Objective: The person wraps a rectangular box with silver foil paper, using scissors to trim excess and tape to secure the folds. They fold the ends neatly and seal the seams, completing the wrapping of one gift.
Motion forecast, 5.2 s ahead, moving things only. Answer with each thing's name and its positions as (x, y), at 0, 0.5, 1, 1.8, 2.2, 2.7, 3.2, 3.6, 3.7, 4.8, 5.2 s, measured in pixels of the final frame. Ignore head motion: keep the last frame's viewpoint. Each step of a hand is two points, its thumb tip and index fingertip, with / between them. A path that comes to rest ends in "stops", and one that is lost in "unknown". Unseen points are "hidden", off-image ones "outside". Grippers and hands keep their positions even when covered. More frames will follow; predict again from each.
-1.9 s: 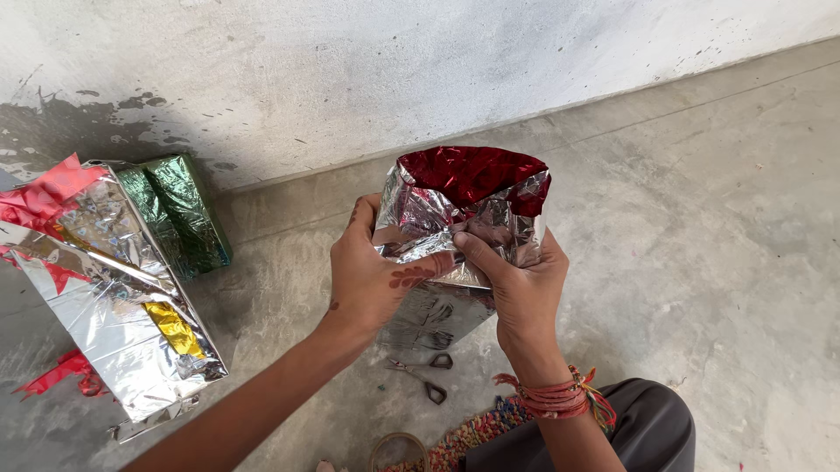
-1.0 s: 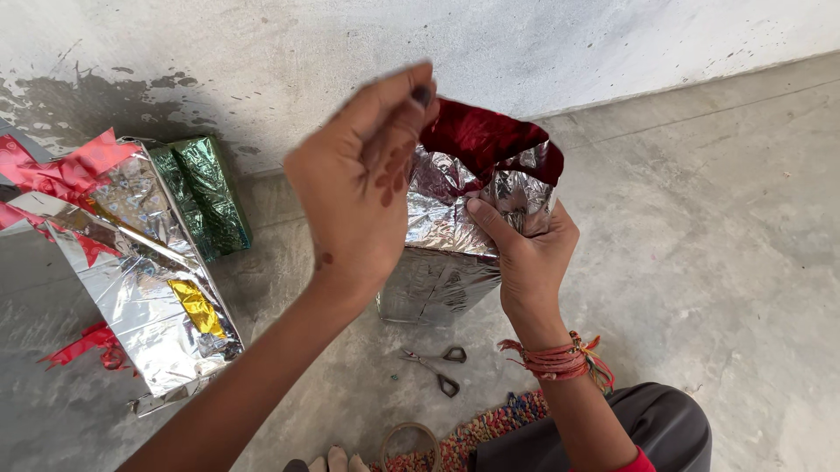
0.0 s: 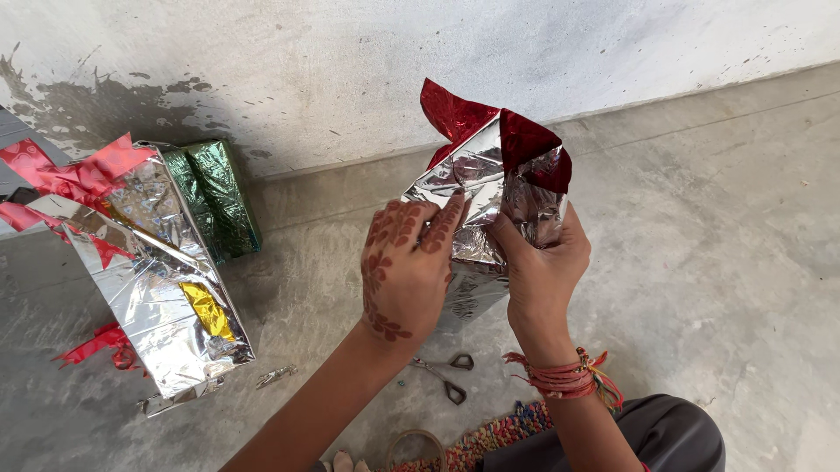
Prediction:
box wrapped in silver foil: (475, 216) (477, 216) (473, 217) (474, 228) (476, 234) (468, 241) (455, 261) (454, 262) (453, 261) (454, 264) (456, 270)
left hand: (448, 241)/(459, 197) (494, 268)/(487, 236) (491, 291)/(491, 246) (494, 236)/(478, 208) (495, 230)/(470, 225) (468, 231)/(456, 203) (493, 225)/(487, 191) (471, 177)/(456, 132) (424, 172)/(437, 114) (465, 214)/(490, 177) (479, 208)/(497, 197)
right hand: (497, 215)/(513, 195) (503, 216)/(517, 202) (531, 238)/(546, 222) (498, 258)/(513, 234) (498, 256)/(517, 238) (490, 265)/(489, 238) (486, 274)/(475, 255) (487, 276)/(478, 255) (487, 277)/(476, 257) stops

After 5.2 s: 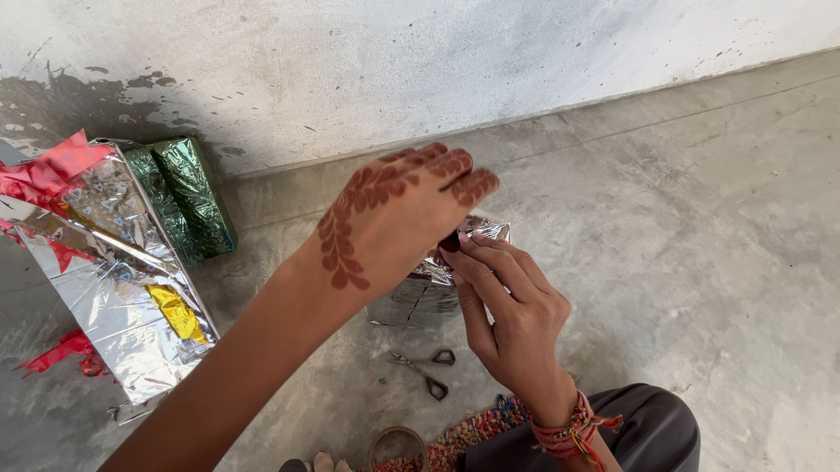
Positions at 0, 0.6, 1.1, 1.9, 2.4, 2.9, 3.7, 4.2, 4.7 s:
box wrapped in silver foil: (429, 262) (432, 256) (436, 261) (443, 258) (439, 261) (434, 252) (438, 259) (441, 257) (447, 256)
left hand: (450, 199)/(468, 187) (459, 293)/(466, 286) (425, 304)/(438, 235) (424, 297)/(435, 287) (429, 277)/(447, 251) (425, 274)/(439, 265) (447, 270)/(444, 226) (433, 240)/(425, 247) (429, 234)/(436, 221)
right hand: (460, 271)/(450, 254) (465, 283)/(478, 239) (481, 268)/(468, 250) (485, 268)/(476, 248) (483, 259)/(474, 238) (483, 274)/(464, 262) (460, 264)/(458, 237) (466, 253)/(477, 225) (476, 243)/(474, 218)

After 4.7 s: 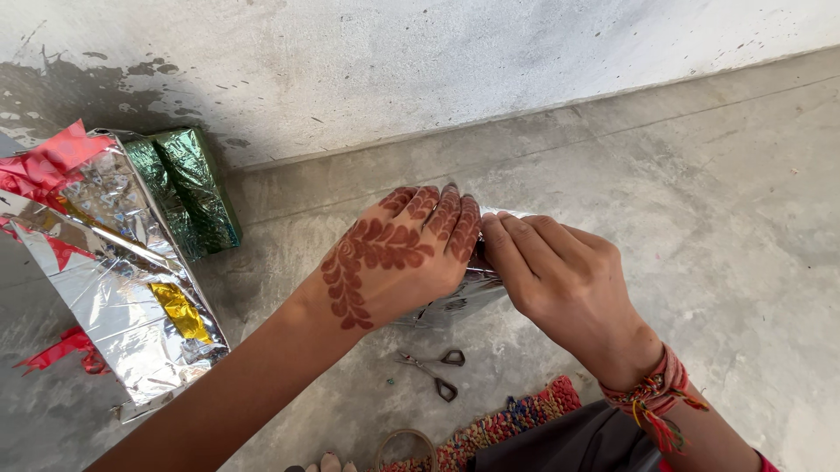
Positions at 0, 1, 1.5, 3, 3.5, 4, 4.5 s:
box wrapped in silver foil: (462, 256) (460, 253) (461, 253) (461, 249) (460, 253) (462, 295) (439, 322)
left hand: (443, 232)/(451, 219) (448, 277)/(462, 228) (461, 276)/(461, 240) (435, 283)/(462, 256) (435, 290)/(463, 258) (443, 337)/(472, 311) (456, 451)/(468, 432)
right hand: (493, 243)/(493, 218) (508, 266)/(492, 231) (507, 259)/(496, 241) (509, 308)/(491, 265) (458, 391)/(454, 378) (450, 405)/(455, 372) (537, 364)/(505, 354)

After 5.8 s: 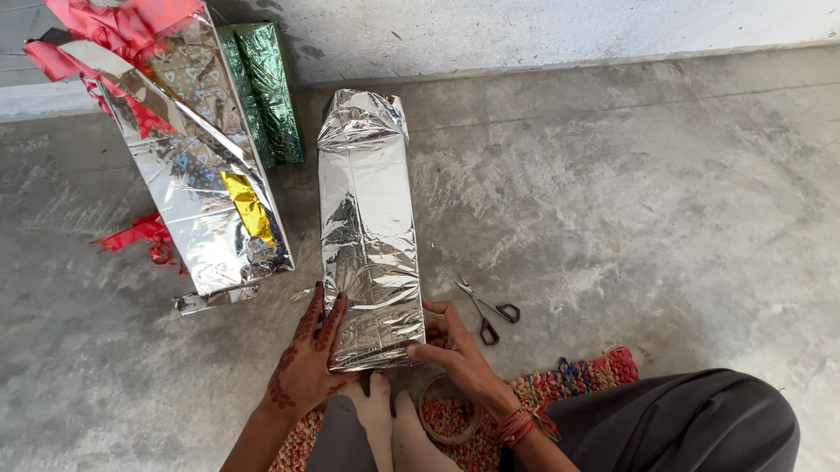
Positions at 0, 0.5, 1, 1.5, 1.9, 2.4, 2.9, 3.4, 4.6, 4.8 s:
roll of clear tape: (450, 409) (450, 409) (450, 409) (472, 398) (489, 377) (480, 393) (456, 383) (461, 385) (473, 370) (477, 370)
left hand: (360, 381)/(345, 290) (351, 378)/(345, 294) (332, 388)/(354, 321) (481, 440)/(473, 424) (473, 394)/(486, 394) (470, 392)/(484, 389) (461, 396)/(462, 382) (463, 400)/(468, 396) (462, 386)/(462, 384) (460, 389)/(464, 378)
right hand: (414, 348)/(419, 304) (409, 354)/(415, 313) (455, 337)/(460, 309) (521, 322)/(521, 314) (500, 370)/(483, 336) (494, 377)/(479, 355) (486, 386)/(486, 372) (484, 390)/(492, 379) (488, 371)/(495, 369) (492, 366)/(502, 369)

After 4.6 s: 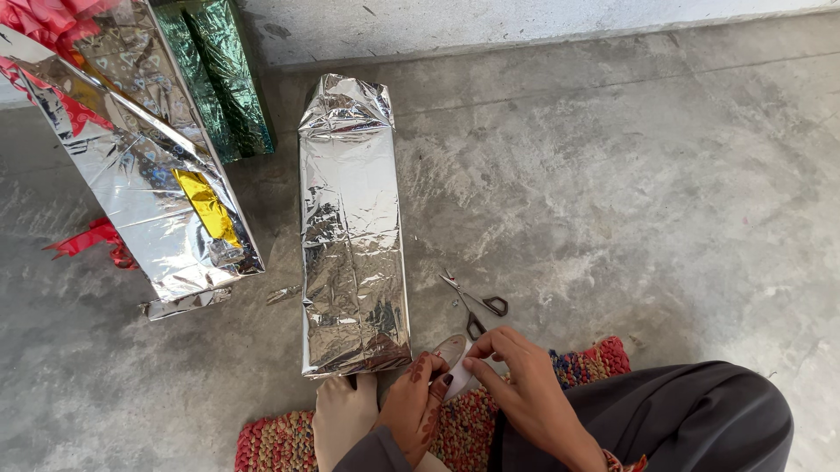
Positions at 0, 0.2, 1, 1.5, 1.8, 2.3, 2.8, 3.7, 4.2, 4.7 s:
box wrapped in silver foil: (352, 231) (352, 231) (352, 231) (352, 231) (352, 231) (347, 226) (365, 245) (356, 190) (348, 174) (323, 175)
roll of clear tape: (450, 366) (454, 365) (457, 359) (425, 367) stops
left hand: (444, 377)/(444, 374) (442, 379)/(446, 367) (474, 373)/(467, 329) (391, 371)/(410, 322) (317, 385)/(325, 318) (326, 379)/(345, 313) (342, 366)/(337, 283) (349, 263)/(343, 165) (359, 247)/(373, 193) (349, 230)/(345, 146)
right hand: (468, 362)/(476, 359) (472, 357)/(484, 359) (495, 329)/(488, 311) (493, 317)/(486, 301) (425, 316)/(435, 281) (412, 307)/(418, 273) (526, 237)/(491, 215) (512, 190)/(484, 165) (530, 174)/(557, 123) (403, 232)/(432, 146)

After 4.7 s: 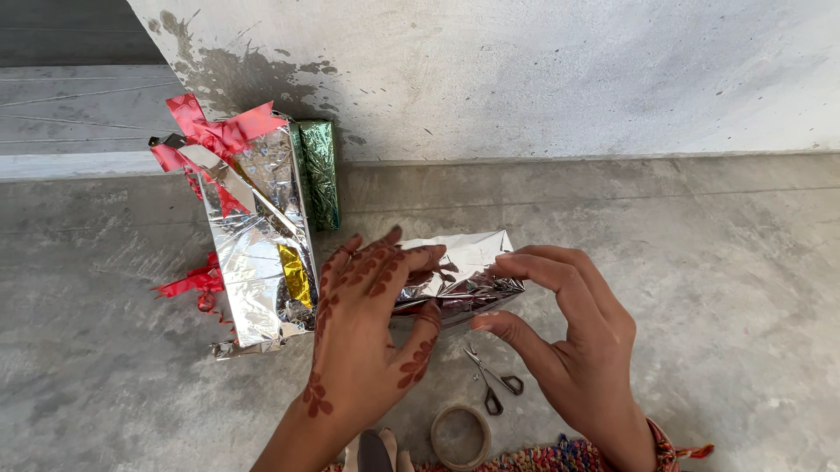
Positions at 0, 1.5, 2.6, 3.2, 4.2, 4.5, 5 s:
left hand: (434, 312)/(440, 253) (441, 309)/(449, 282) (424, 340)/(447, 310) (431, 339)/(449, 314) (431, 344)/(458, 316) (440, 339)/(457, 313) (448, 333)/(462, 292)
right hand: (478, 319)/(506, 262) (453, 353)/(486, 314) (477, 297)/(477, 285) (480, 302)/(467, 291) (488, 333)/(471, 307) (497, 327)/(474, 308) (483, 337)/(473, 313)

